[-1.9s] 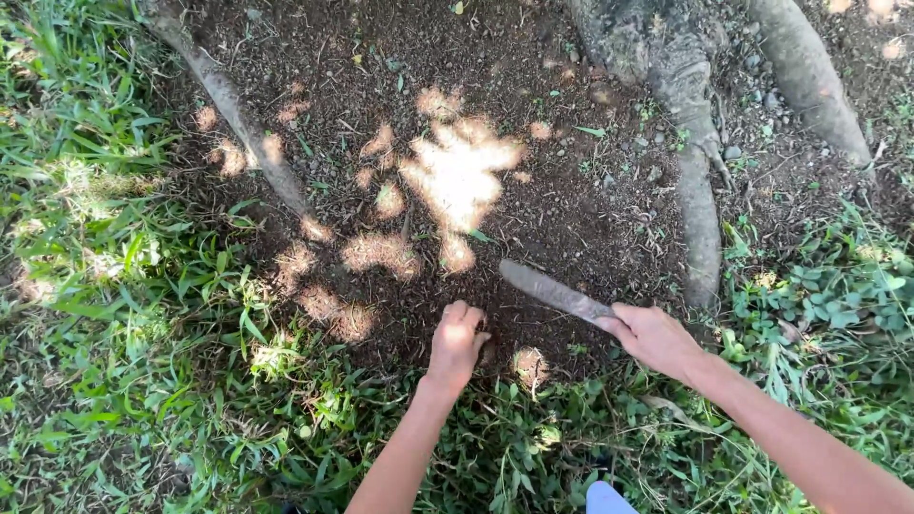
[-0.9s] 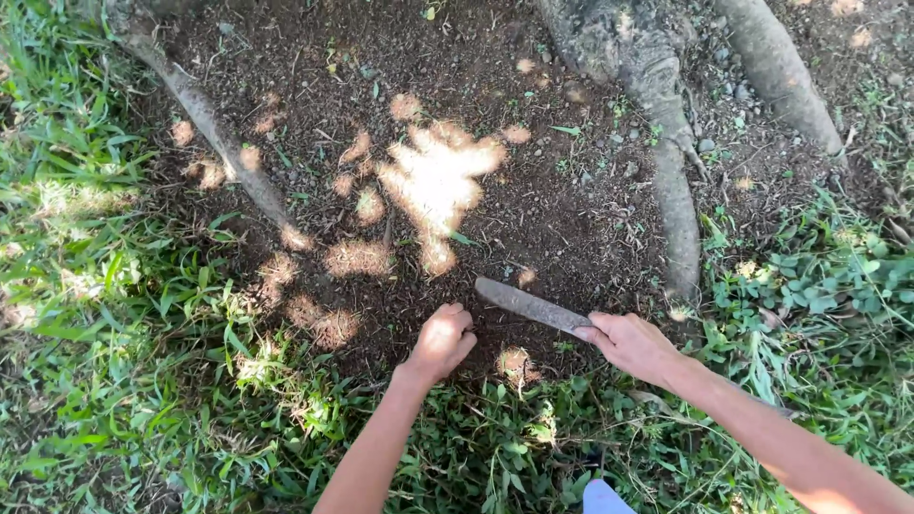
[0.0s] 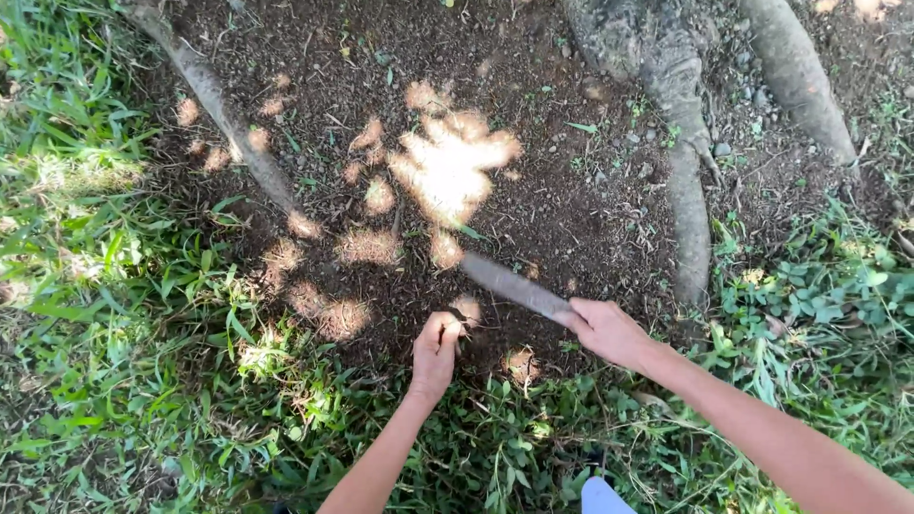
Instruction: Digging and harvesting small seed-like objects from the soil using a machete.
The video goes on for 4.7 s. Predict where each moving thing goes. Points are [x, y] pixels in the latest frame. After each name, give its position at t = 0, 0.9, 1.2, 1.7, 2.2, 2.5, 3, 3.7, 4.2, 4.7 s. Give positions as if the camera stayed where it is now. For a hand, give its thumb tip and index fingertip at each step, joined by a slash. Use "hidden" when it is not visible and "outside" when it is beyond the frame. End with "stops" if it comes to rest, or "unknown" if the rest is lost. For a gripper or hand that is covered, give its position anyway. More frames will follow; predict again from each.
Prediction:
machete: [531, 296] [524, 322] [521, 328] [514, 299] [512, 365] [540, 333] [516, 306] [505, 332] [502, 296] [506, 288]
left hand: [456, 326]/[458, 330] [455, 338]/[454, 342] [453, 343]/[453, 345] [448, 356]/[445, 354] [426, 461]/[440, 447] [362, 461]/[361, 462] [443, 340]/[438, 351] [446, 375]/[444, 384] [431, 335]/[431, 332] [417, 344]/[399, 331]
right hand: [559, 325]/[573, 337] [549, 329]/[564, 339] [555, 333]/[564, 344] [542, 326]/[555, 336] [541, 358]/[559, 361] [577, 350]/[592, 356] [546, 323]/[564, 331] [536, 341]/[551, 349] [534, 312]/[550, 323] [538, 322]/[550, 333]

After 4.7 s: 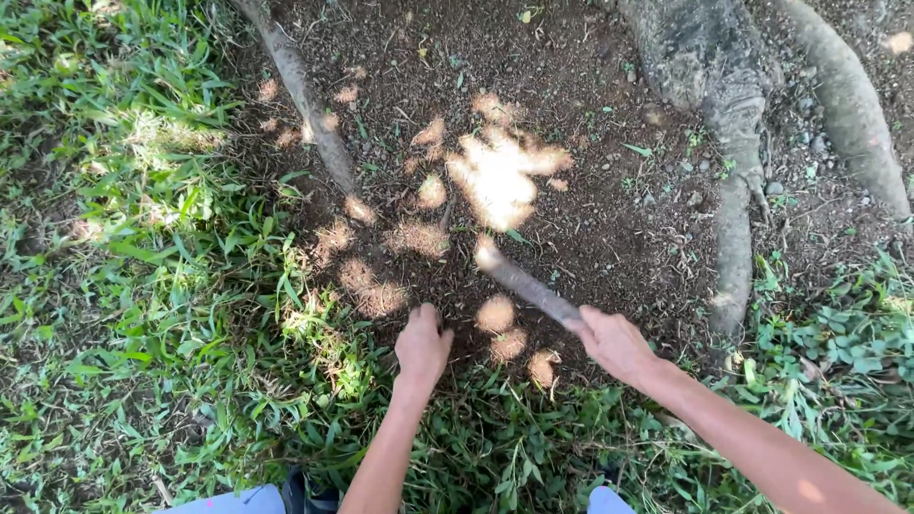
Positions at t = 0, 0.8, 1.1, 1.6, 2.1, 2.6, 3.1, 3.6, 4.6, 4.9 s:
machete: [543, 297] [542, 280] [527, 305] [529, 297] [528, 305] [502, 341] [501, 324] [502, 304] [576, 268] [630, 264]
left hand: [449, 337]/[434, 322] [412, 332]/[402, 324] [466, 309]/[452, 309] [451, 323]/[448, 330] [422, 325]/[408, 333] [438, 342]/[435, 343] [437, 345]/[435, 348] [430, 346]/[429, 348] [443, 282]/[438, 271] [537, 310]/[538, 298]
right hand: [570, 334]/[580, 347] [571, 309]/[580, 319] [561, 322]/[571, 330] [564, 329]/[573, 341] [561, 333]/[572, 336] [538, 345]/[546, 348] [544, 341]/[550, 348] [538, 340]/[545, 350] [604, 309]/[611, 320] [643, 305]/[651, 321]

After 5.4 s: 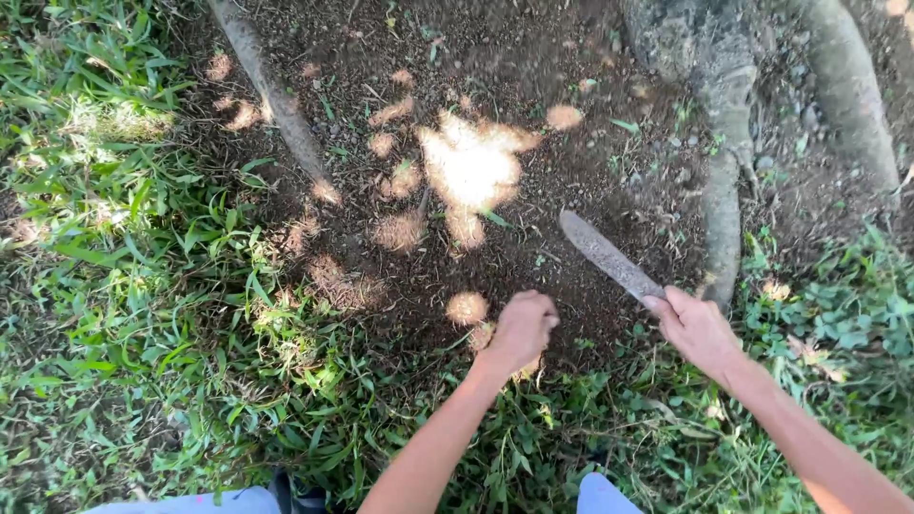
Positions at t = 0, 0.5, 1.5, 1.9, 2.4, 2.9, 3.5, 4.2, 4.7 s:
machete: [620, 267] [625, 282] [627, 301] [614, 324] [635, 291] [615, 323] [620, 330] [622, 314] [622, 297]
left hand: [544, 314]/[544, 314] [563, 307]/[560, 309] [560, 294]/[560, 291] [556, 298]/[554, 296] [557, 297]/[554, 295] [556, 297]/[553, 294] [557, 297]/[554, 295] [556, 298]/[553, 298] [536, 322]/[540, 310]
right hand: [652, 305]/[661, 316] [655, 317]/[668, 330] [660, 337]/[677, 352] [652, 344]/[658, 349] [652, 339]/[647, 347] [652, 346]/[649, 357] [657, 348]/[653, 355] [657, 346]/[656, 351] [655, 330]/[670, 339]

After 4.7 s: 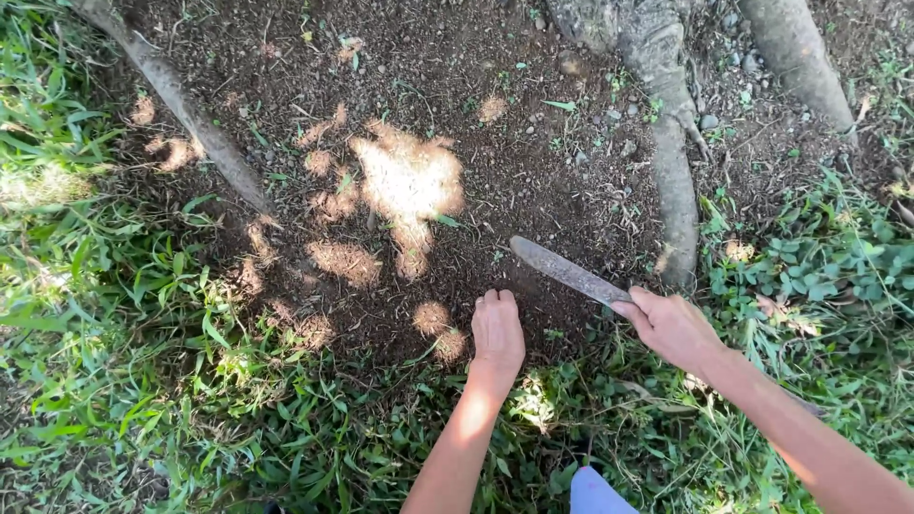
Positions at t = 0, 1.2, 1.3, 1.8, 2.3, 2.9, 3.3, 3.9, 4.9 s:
machete: [583, 280] [590, 267] [573, 315] [572, 305] [568, 225] [541, 263] [568, 219] [536, 257] [533, 266]
left hand: [504, 317]/[506, 305] [511, 307]/[510, 311] [508, 310]/[506, 312] [455, 311]/[446, 309] [476, 232]/[474, 226] [480, 239]/[473, 229] [473, 236]/[470, 233] [471, 237]/[468, 236] [467, 237]/[464, 238]
right hand: [617, 308]/[635, 315] [621, 315]/[623, 320] [618, 324]/[622, 327] [620, 330]/[626, 333] [582, 266]/[587, 278] [570, 289]/[579, 300] [581, 267]/[586, 275] [577, 282]/[585, 295] [573, 279]/[581, 286]

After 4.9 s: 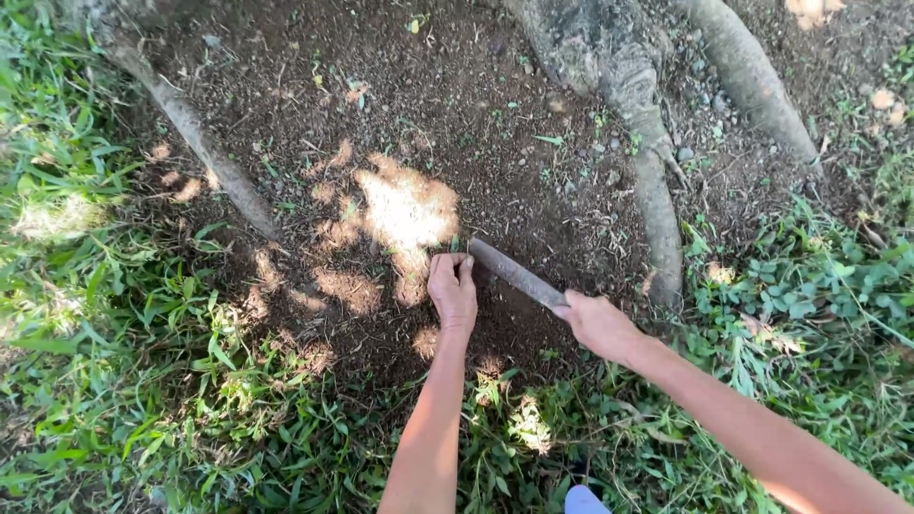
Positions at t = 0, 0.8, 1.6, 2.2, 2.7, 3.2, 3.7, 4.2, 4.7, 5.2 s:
machete: [530, 283] [555, 246] [505, 270] [538, 220] [564, 187] [550, 207] [430, 215] [397, 199] [399, 210] [386, 212]
left hand: [467, 256]/[464, 257] [452, 245]/[438, 246] [350, 327]/[330, 301] [291, 286]/[278, 291] [359, 241]/[357, 239] [360, 246]/[355, 243] [329, 236]/[318, 210] [332, 231]/[324, 230] [351, 221]/[333, 227] [335, 218]/[331, 227]
right hand: [569, 295]/[577, 302] [582, 277]/[591, 285] [542, 296]/[557, 306] [583, 251]/[570, 225] [616, 190]/[572, 175] [610, 197]/[558, 190] [474, 239]/[451, 219] [434, 236]/[420, 214] [438, 237]/[423, 228] [428, 240]/[418, 231]

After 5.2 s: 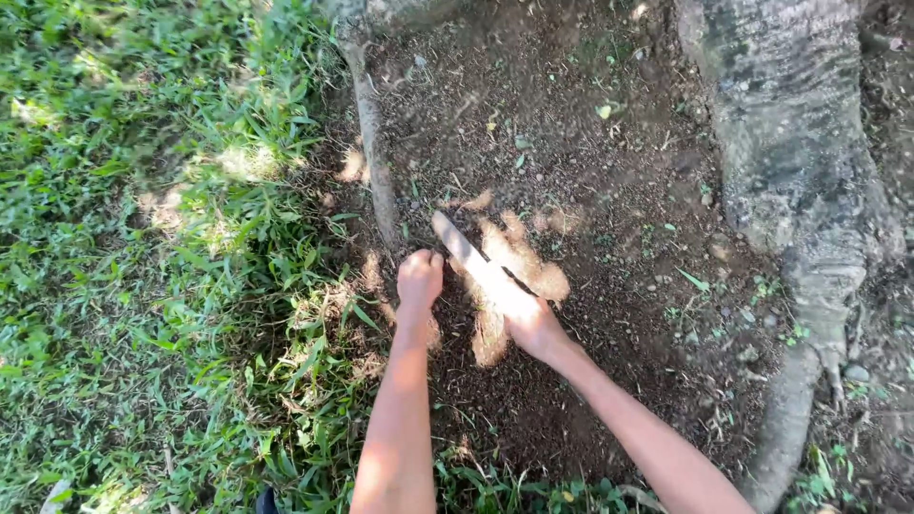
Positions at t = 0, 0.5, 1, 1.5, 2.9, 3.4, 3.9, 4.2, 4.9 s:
machete: [483, 268] [473, 261] [494, 254] [503, 250] [589, 222] [616, 238] [608, 227] [616, 233] [621, 236]
left hand: [432, 255]/[426, 260] [418, 254]/[422, 264] [418, 248]/[423, 231] [431, 248]/[433, 223] [507, 195]/[513, 182] [373, 198]/[365, 189] [410, 167]/[419, 164] [417, 173]/[420, 147] [308, 232]/[300, 222]
right hand: [512, 315]/[506, 301] [508, 301]/[501, 283] [532, 307]/[524, 297] [538, 300]/[530, 271] [593, 278]/[605, 227] [626, 290]/[638, 240] [621, 284]/[625, 234] [636, 288]/[639, 237] [636, 287]/[642, 239]

